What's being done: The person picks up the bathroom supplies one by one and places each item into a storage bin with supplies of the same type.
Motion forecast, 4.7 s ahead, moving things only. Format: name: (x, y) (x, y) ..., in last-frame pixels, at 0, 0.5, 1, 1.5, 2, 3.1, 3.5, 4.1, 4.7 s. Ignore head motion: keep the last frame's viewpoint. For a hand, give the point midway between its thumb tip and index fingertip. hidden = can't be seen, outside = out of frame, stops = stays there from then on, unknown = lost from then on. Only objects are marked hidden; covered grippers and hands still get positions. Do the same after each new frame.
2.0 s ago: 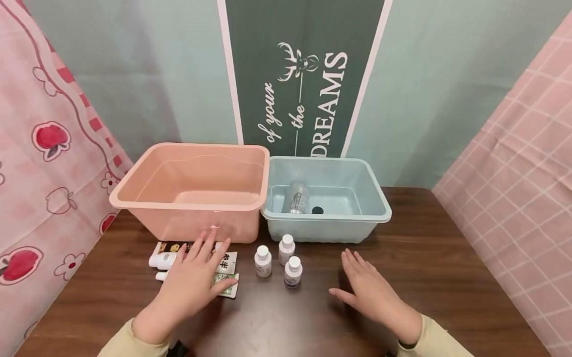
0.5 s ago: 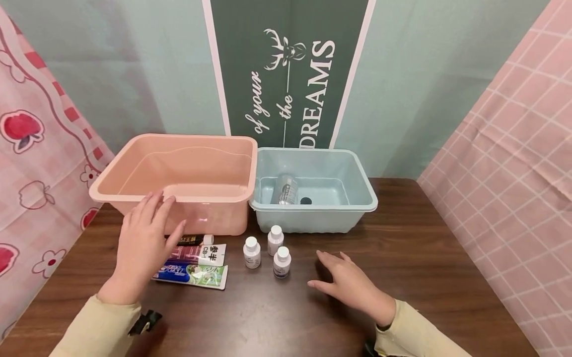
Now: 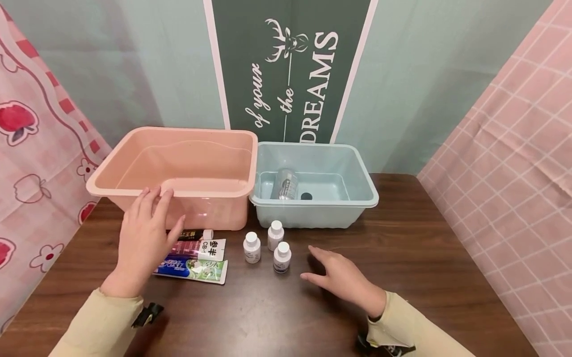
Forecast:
right hand: (311, 264) (298, 258) (291, 259) (288, 260) (287, 259) (288, 259) (288, 258) (289, 256) (292, 256)

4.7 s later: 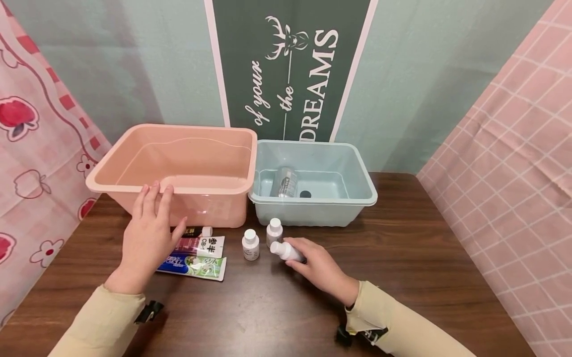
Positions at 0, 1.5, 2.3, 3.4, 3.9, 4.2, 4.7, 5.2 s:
small white plastic bottle: (288, 252) (293, 249) (302, 244) (312, 238) (317, 234) (321, 230) (326, 225) (329, 219)
right hand: (291, 253) (296, 253) (308, 247) (322, 239) (326, 236) (331, 234) (335, 228) (340, 222)

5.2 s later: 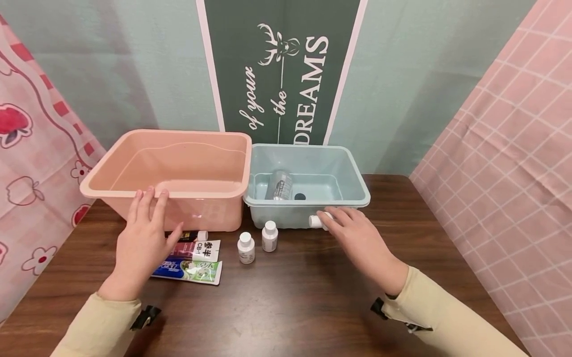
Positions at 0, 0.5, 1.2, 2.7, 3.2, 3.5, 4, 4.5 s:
small white plastic bottle: (323, 220) (326, 217) (328, 214) (334, 205) (336, 205) stops
right hand: (334, 223) (337, 220) (339, 218) (345, 210) (346, 209) stops

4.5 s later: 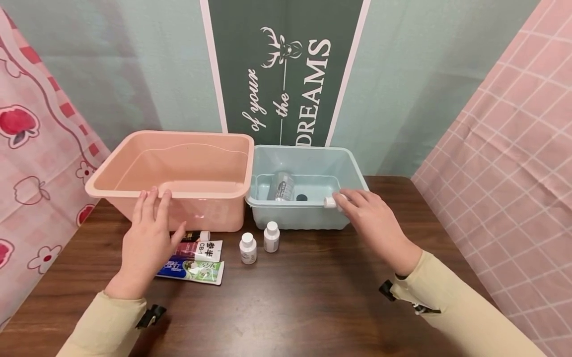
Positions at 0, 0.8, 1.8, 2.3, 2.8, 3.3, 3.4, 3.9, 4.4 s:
small white plastic bottle: (338, 201) (339, 196) (339, 194) (338, 191) (338, 188) (338, 186) (338, 186) (336, 182) (337, 180)
right hand: (347, 205) (347, 200) (349, 198) (348, 193) (349, 190) (349, 188) (349, 188) (348, 184) (346, 181)

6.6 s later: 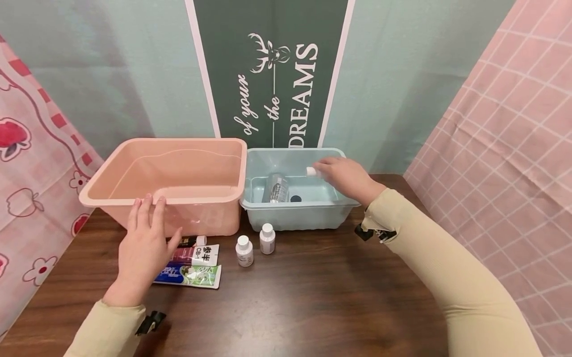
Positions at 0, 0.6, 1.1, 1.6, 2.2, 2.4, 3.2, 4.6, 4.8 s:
small white plastic bottle: (319, 171) (318, 167) (317, 163) (316, 161) stops
right hand: (324, 171) (323, 167) (323, 163) (322, 162) (321, 159) (321, 157) (326, 160) (324, 157) (322, 157)

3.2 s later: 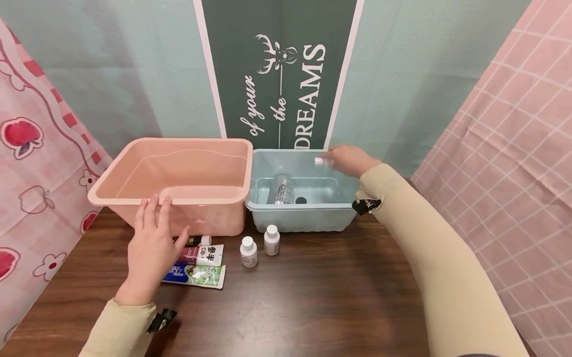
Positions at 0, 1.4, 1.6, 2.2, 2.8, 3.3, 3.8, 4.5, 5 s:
small white plastic bottle: (325, 162) (324, 159) (322, 159) (320, 161) (320, 161) (320, 162) (313, 197) stops

